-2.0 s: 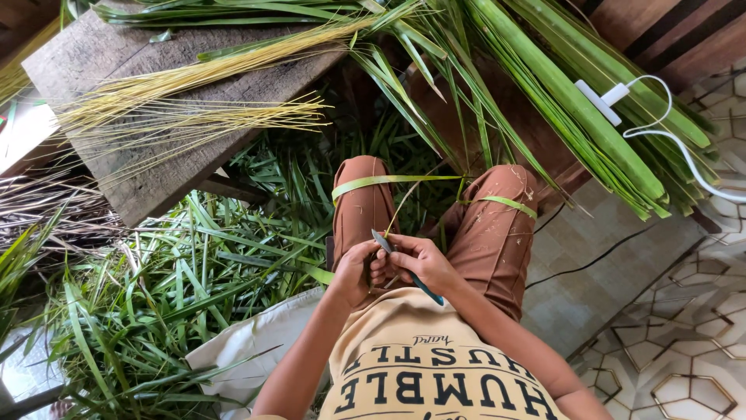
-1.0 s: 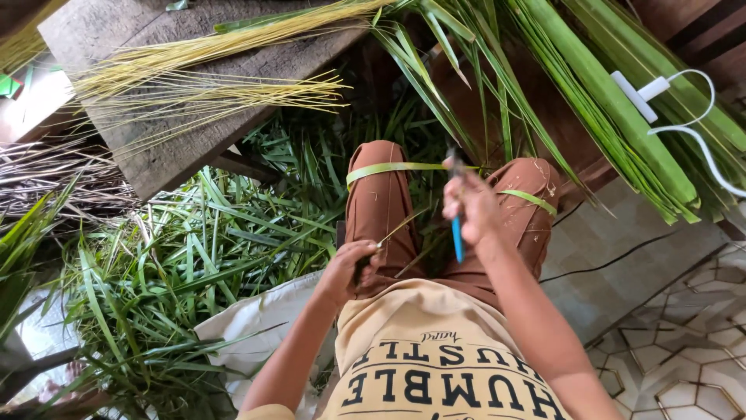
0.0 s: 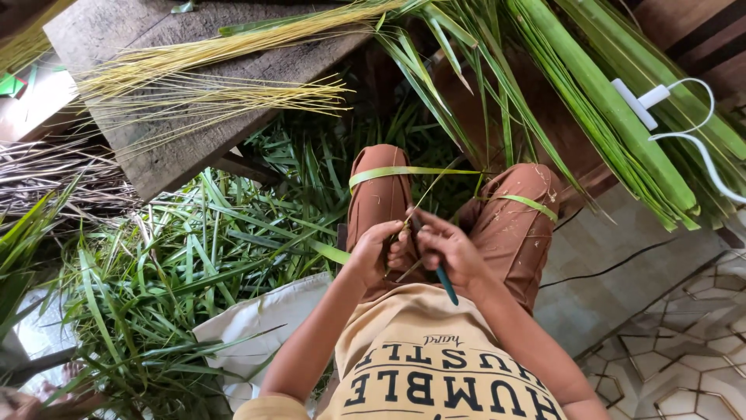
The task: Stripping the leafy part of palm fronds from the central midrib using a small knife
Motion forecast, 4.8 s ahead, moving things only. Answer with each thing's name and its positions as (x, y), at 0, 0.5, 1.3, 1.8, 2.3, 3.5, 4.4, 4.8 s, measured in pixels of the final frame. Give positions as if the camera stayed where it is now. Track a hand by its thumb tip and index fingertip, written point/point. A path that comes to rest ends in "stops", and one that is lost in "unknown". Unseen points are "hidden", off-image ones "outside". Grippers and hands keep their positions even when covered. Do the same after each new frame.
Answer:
small knife with blue handle: (432, 258) (484, 218) (444, 244) (463, 239) (439, 265) (426, 260) (436, 250) (478, 213)
green palm leaflet with thin midrib: (403, 225) (362, 246) (397, 246) (382, 245) (404, 238) (408, 228) (414, 230) (381, 237)
left hand: (400, 221)/(402, 236) (359, 244)/(360, 250) (399, 246)/(402, 256) (388, 246)/(394, 257) (407, 244)/(408, 248) (401, 229)/(404, 244) (408, 223)/(412, 231) (378, 234)/(380, 242)
right hand: (423, 233)/(414, 207) (482, 190)/(485, 159) (428, 226)/(426, 201) (455, 213)/(450, 192) (430, 250)/(421, 222) (415, 246)/(407, 230) (429, 227)/(429, 204) (477, 187)/(483, 160)

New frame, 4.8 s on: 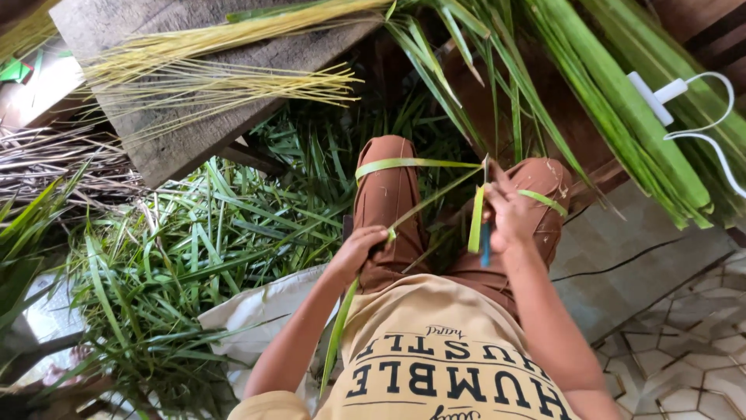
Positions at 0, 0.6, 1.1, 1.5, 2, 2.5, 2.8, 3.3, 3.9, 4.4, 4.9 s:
small knife with blue handle: (486, 212) (446, 246) (517, 204) (446, 249) (441, 252) (444, 248) (451, 244) (469, 222) (447, 248) (508, 218) (474, 240)
green palm leaflet with thin midrib: (388, 233) (419, 222) (374, 231) (422, 213) (428, 210) (436, 214) (432, 209) (424, 224) (424, 216) (386, 223) (434, 226)
left hand: (385, 231)/(387, 238) (414, 214)/(419, 221) (369, 229)/(375, 232) (418, 220)/(420, 221) (416, 221)/(416, 220) (418, 214)/(424, 224) (420, 209)/(427, 216) (413, 224)/(419, 236) (414, 219)/(419, 229) (378, 229)/(385, 234) (411, 241)/(409, 238)
right hand: (486, 187)/(492, 160) (437, 226)/(433, 197) (521, 177)/(525, 148) (437, 225)/(431, 195) (429, 236)/(421, 201) (435, 232)/(434, 223) (440, 221)/(435, 199) (469, 194)/(465, 169) (436, 226)/(433, 198) (510, 188)/(508, 169) (469, 215)/(465, 186)

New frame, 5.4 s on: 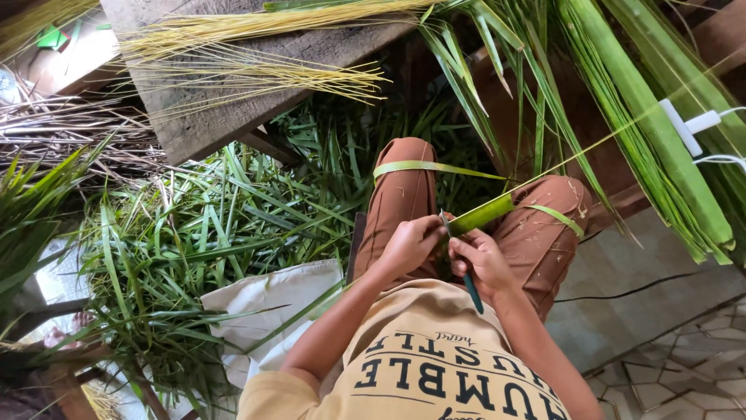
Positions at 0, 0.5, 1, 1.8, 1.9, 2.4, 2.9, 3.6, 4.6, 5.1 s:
small knife with blue handle: (460, 261) (469, 263) (477, 244) (503, 214) (481, 228) (467, 245) (502, 229) (481, 246) (470, 255) (493, 227)
green palm leaflet with thin midrib: (472, 219) (470, 213) (464, 205) (431, 208) (434, 201) (442, 209) (417, 205) (453, 208) (467, 206) (468, 202)
left hand: (443, 232)/(444, 235) (441, 222)/(443, 234) (439, 228)/(447, 227) (411, 226)/(418, 229) (414, 217)/(424, 219) (421, 222)/(430, 223) (402, 221)/(411, 222) (422, 233)/(424, 230) (442, 220)/(450, 228) (440, 232)/(440, 243)
right hand: (455, 240)/(455, 234) (457, 237)/(459, 233) (466, 221)/(467, 198) (500, 193)/(510, 158) (473, 214)/(481, 173) (458, 226)/(454, 198) (498, 205)/(496, 163) (477, 228)/(471, 199) (460, 235)/(455, 216) (490, 202)/(493, 176)

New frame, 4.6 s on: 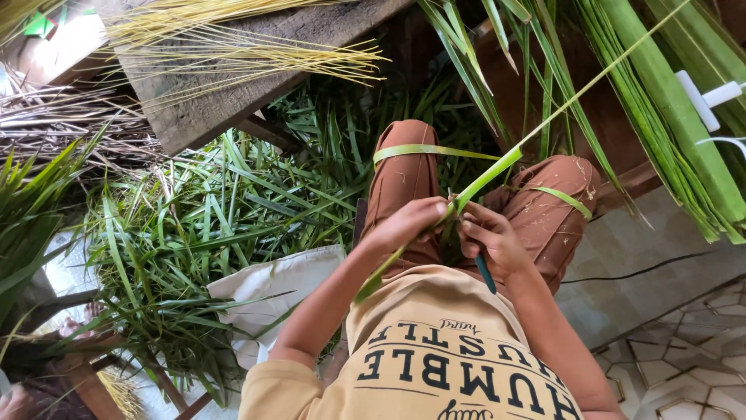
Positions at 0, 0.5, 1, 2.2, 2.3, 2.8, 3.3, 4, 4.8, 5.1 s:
small knife with blue handle: (472, 243) (496, 213) (478, 226) (483, 236) (497, 217) (464, 242) (463, 238) (459, 243) (458, 233) (466, 233)
green palm leaflet with thin midrib: (469, 192) (470, 187) (458, 176) (459, 194) (466, 188) (466, 180) (477, 176) (469, 169) (489, 185) (490, 182)
left hand: (443, 208)/(452, 215) (441, 219)/(441, 231) (432, 211)/(438, 199) (431, 215)/(444, 217) (424, 221)/(437, 219) (428, 221)/(441, 204) (438, 230)/(440, 203) (436, 213)/(440, 207) (448, 220)/(455, 209) (444, 212)/(450, 220)
right hand: (462, 223)/(456, 203) (493, 188)/(496, 160) (468, 207)/(470, 172) (475, 212)/(470, 178) (493, 195)/(485, 163) (455, 222)/(452, 190) (456, 214)/(453, 188) (454, 224)/(461, 192) (454, 234)/(452, 199) (465, 238)/(459, 205)

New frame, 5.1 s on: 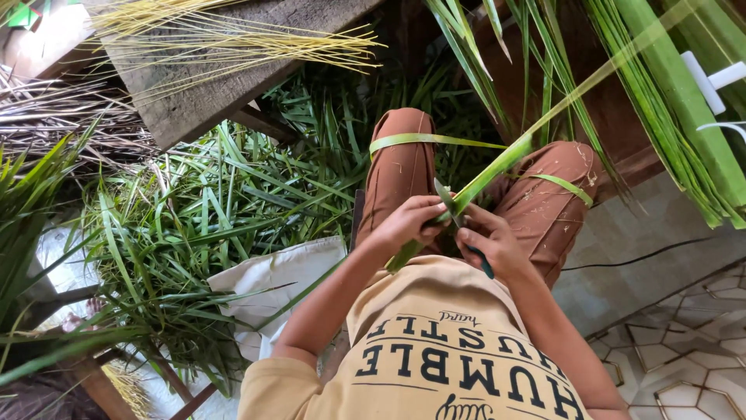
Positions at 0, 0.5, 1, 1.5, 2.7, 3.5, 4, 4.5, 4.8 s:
small knife with blue handle: (463, 229) (467, 219) (454, 207) (517, 161) (460, 221) (483, 224) (464, 224) (512, 175) (465, 216)
green palm leaflet with thin midrib: (486, 176) (487, 164) (466, 140) (459, 154) (486, 152) (489, 154) (485, 152) (483, 159) (484, 152)
left hand: (440, 208)/(446, 216) (442, 211)/(451, 197) (425, 206)/(428, 211) (405, 223)/(412, 211) (431, 205)/(442, 196) (421, 215)/(433, 199) (429, 205)/(443, 199) (408, 225)/(421, 217) (411, 222)/(419, 217)
right hand: (461, 234)/(455, 200) (463, 218)/(461, 186) (450, 211)/(449, 177) (512, 158)/(519, 119) (457, 222)/(453, 183) (470, 210)/(461, 173) (461, 223)/(458, 182) (510, 171)/(506, 131) (462, 215)/(458, 178)

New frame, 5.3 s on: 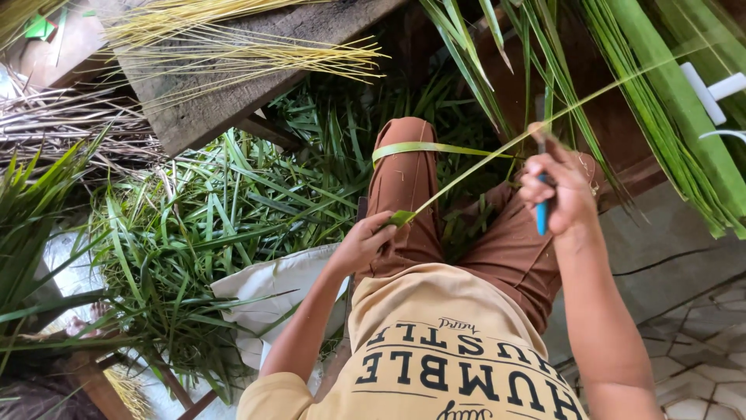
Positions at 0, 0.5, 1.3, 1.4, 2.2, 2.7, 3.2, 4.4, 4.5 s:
small knife with blue handle: (541, 169) (478, 206) (463, 220) (464, 222) (487, 198) (468, 221) (485, 199) (463, 227) (472, 219)
green palm leaflet with thin midrib: (495, 155) (490, 153) (501, 154) (509, 156) (494, 149) (483, 142) (491, 147) (489, 146) (496, 146)
left hand: (396, 228)/(406, 230) (427, 201)/(445, 198) (447, 208)/(451, 218) (443, 205)/(449, 221) (453, 210)/(447, 215) (439, 201)/(449, 202) (434, 206)/(445, 215) (431, 204)/(439, 215) (430, 207)/(436, 218)
right hand: (540, 157)/(537, 122) (477, 202)/(472, 164) (460, 220)/(452, 191) (462, 223)/(453, 193) (483, 194)/(486, 161) (465, 221)/(465, 181) (484, 193)/(481, 181) (460, 228)/(453, 192) (471, 216)/(464, 180)

